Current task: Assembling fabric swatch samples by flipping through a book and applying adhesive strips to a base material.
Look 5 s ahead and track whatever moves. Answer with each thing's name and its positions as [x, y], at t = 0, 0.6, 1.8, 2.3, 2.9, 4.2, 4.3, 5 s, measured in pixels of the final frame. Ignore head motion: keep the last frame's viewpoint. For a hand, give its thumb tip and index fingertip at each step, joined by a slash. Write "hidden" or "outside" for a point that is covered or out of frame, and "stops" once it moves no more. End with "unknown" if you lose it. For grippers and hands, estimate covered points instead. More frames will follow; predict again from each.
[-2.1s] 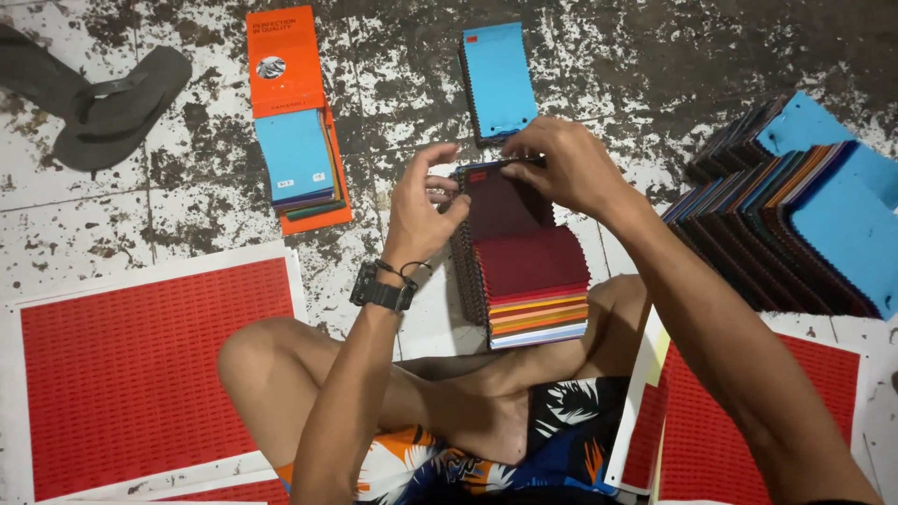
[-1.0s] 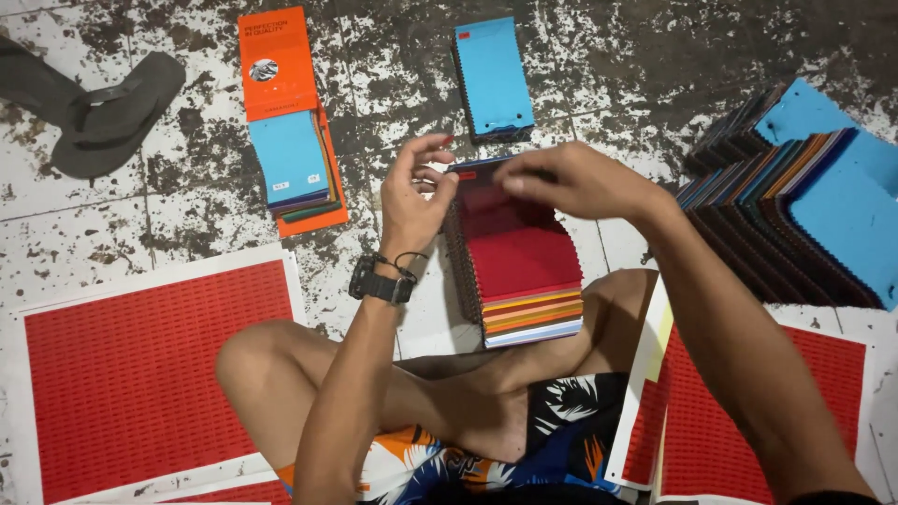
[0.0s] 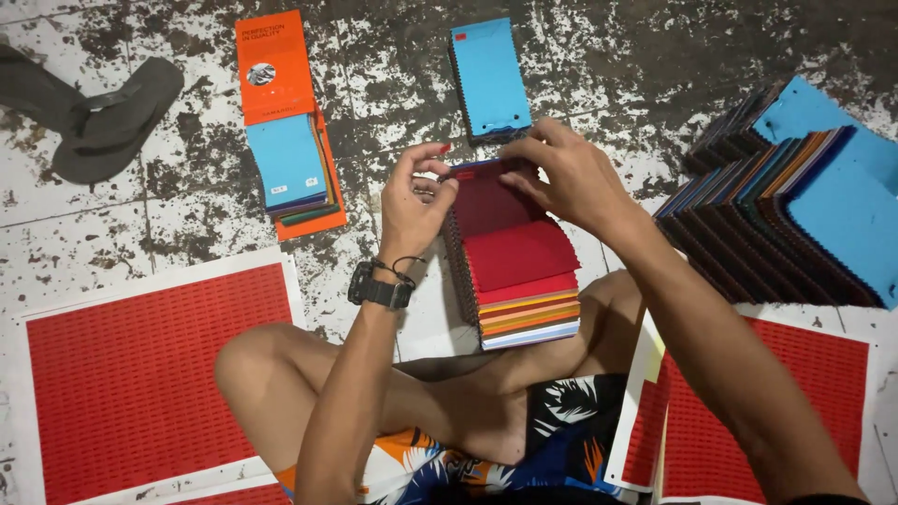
right hand: [508, 179]/[505, 155] [498, 219]/[496, 198] [511, 261]/[510, 238] [510, 182]/[507, 159] [511, 254]/[506, 231] [511, 177]/[513, 163] [512, 173]/[514, 163] [516, 169]/[516, 161]

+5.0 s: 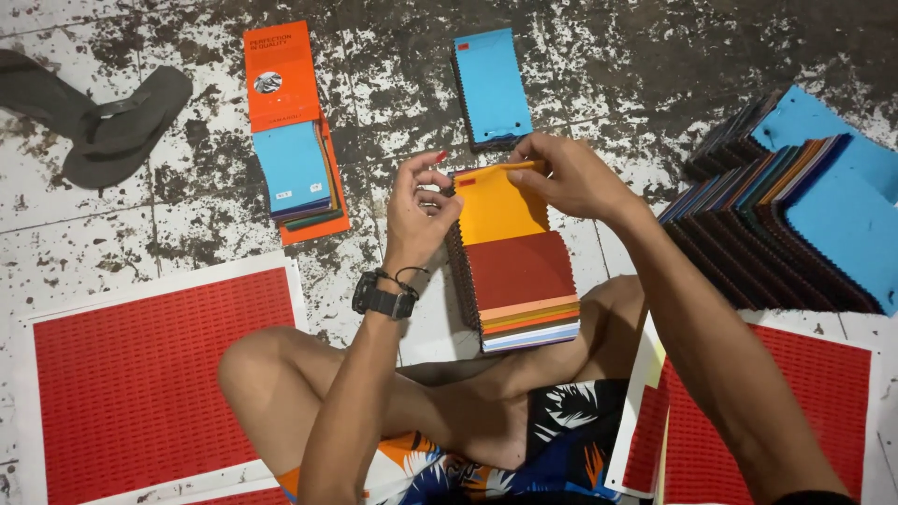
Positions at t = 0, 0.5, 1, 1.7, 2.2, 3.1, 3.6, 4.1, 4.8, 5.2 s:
left hand: [457, 199]/[434, 156] [457, 201]/[433, 157] [458, 200]/[435, 158] [456, 202]/[434, 158] [455, 186]/[433, 155] [459, 194]/[437, 159] [441, 183]/[432, 157] [443, 177]/[434, 152] [453, 192]/[432, 157] [445, 185]/[433, 157]
right hand: [515, 175]/[515, 166] [518, 208]/[510, 181] [514, 293]/[481, 231] [526, 226]/[511, 211] [498, 173]/[504, 169] [530, 329]/[522, 320] [499, 172]/[501, 167] [519, 200]/[516, 196] [498, 172]/[503, 169] [511, 185]/[516, 184]

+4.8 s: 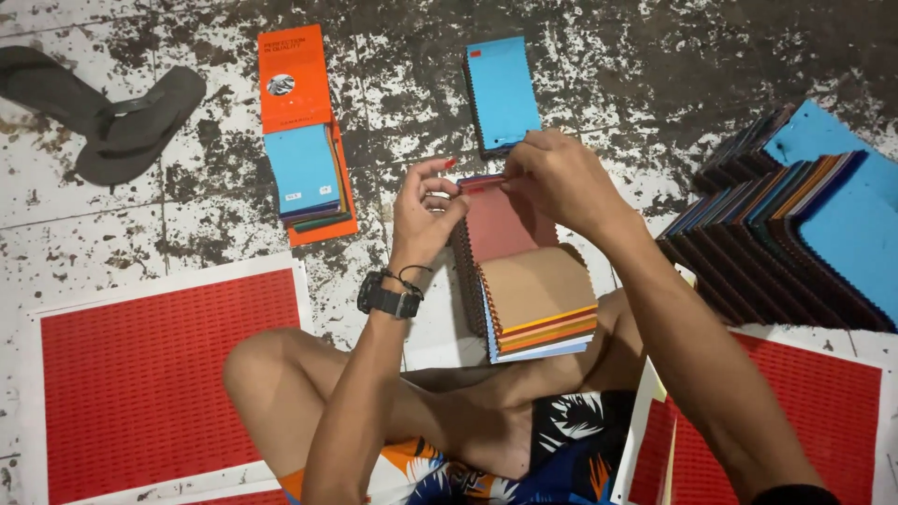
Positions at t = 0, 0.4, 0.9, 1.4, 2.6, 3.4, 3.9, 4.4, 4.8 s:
right hand: [511, 181]/[516, 177] [524, 194]/[529, 193] [517, 290]/[508, 254] [538, 298]/[532, 285] [518, 227]/[502, 208] [510, 184]/[515, 181] [514, 193]/[501, 168] [520, 201]/[506, 192] [506, 208]/[514, 214]

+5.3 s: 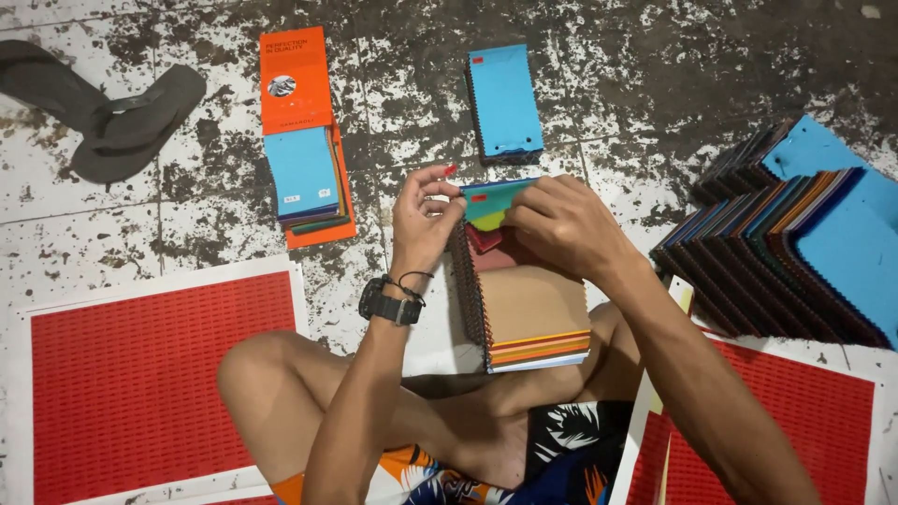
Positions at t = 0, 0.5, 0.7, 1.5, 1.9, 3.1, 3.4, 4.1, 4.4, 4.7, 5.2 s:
small red sticker: [450, 170] [451, 170] [451, 169] [469, 171] [455, 167] hidden hidden hidden hidden [456, 171] [464, 174]
left hand: [461, 202]/[445, 170] [459, 199]/[445, 169] [467, 201]/[446, 167] [476, 221]/[465, 170] [463, 213]/[449, 169] [473, 211]/[467, 185] [455, 202]/[452, 172] [455, 205]/[453, 169] [458, 209]/[465, 179] [448, 206]/[454, 170] [464, 212]/[462, 179]
right hand: [510, 223]/[512, 221] [516, 220]/[506, 217] [517, 231]/[509, 231] [515, 220]/[517, 224] [514, 213]/[509, 206] [516, 222]/[511, 223] [509, 233]/[517, 241] [516, 241]/[505, 231] [518, 230]/[513, 227] [519, 223]/[514, 223] [524, 218]/[521, 223]

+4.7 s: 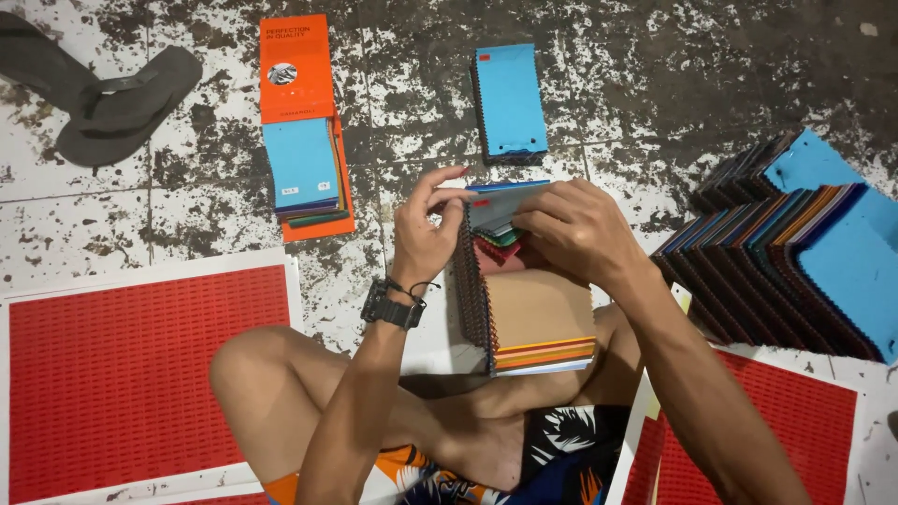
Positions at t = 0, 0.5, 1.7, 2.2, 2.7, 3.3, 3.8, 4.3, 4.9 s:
left hand: [454, 205]/[462, 169] [469, 212]/[469, 178] [459, 205]/[467, 182] [479, 215]/[486, 187] [474, 209]/[464, 166] [474, 199]/[464, 165] [474, 190]/[467, 161] [471, 194]/[468, 167] [471, 189]/[465, 159]
right hand: [525, 225]/[520, 225] [530, 220]/[528, 225] [526, 237]/[513, 218] [526, 225]/[519, 223] [532, 238]/[519, 230] [531, 244]/[519, 232] [547, 251]/[531, 238] [547, 253]/[531, 240] [538, 250]/[522, 237]

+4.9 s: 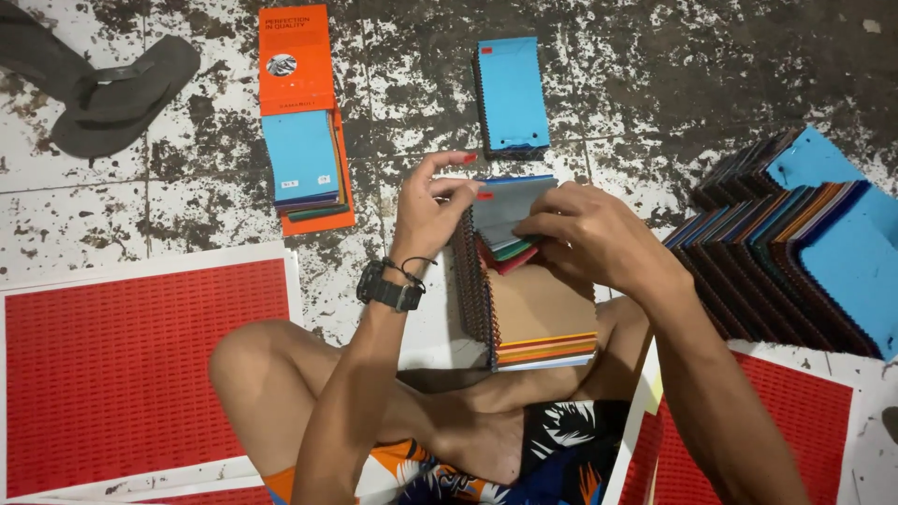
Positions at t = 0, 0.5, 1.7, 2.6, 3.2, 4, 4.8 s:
small red sticker: [470, 159] [471, 159] [479, 163] [479, 164] [493, 170] [588, 286] hidden
narrow red sticker sheet with yellow backing: [641, 421] [641, 421] [641, 421] [641, 421] [641, 421] [641, 421] [659, 390]
left hand: [472, 185]/[466, 155] [479, 194]/[467, 158] [479, 210]/[478, 163] [464, 214]/[484, 164] [473, 215]/[489, 173] [547, 270]/[579, 283] [656, 340]/[649, 313]
right hand: [540, 247]/[523, 234] [541, 254]/[529, 239] [541, 249]/[535, 239] [552, 297]/[544, 275] [533, 319]/[540, 285] [597, 294]/[596, 281] [657, 424]/[678, 421]

